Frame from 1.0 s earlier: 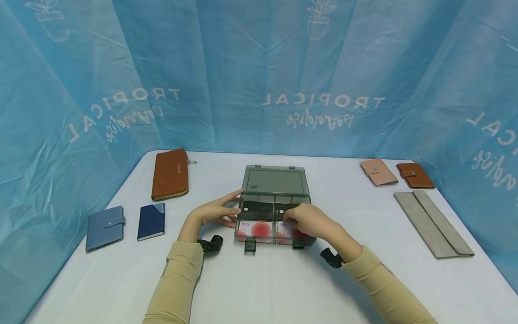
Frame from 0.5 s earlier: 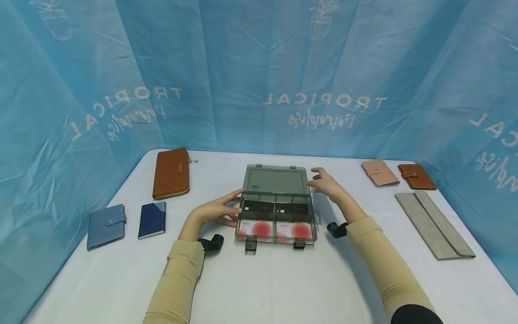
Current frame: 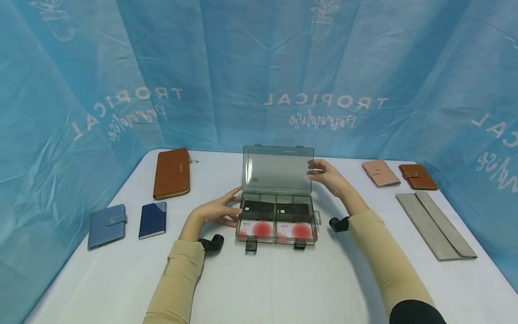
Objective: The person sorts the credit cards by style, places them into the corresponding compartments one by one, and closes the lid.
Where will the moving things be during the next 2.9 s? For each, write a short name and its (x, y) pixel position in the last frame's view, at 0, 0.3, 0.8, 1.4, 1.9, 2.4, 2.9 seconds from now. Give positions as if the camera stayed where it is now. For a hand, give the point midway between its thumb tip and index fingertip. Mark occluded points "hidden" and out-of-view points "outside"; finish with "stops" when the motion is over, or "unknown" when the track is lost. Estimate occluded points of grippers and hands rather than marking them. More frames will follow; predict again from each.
translucent gray-green compartment box with hinged lid: (277, 196) (276, 212) (278, 216) stops
left hand: (236, 198) (233, 194) (256, 223) unknown
right hand: (301, 169) (302, 185) (290, 247) (291, 247) (292, 232) stops

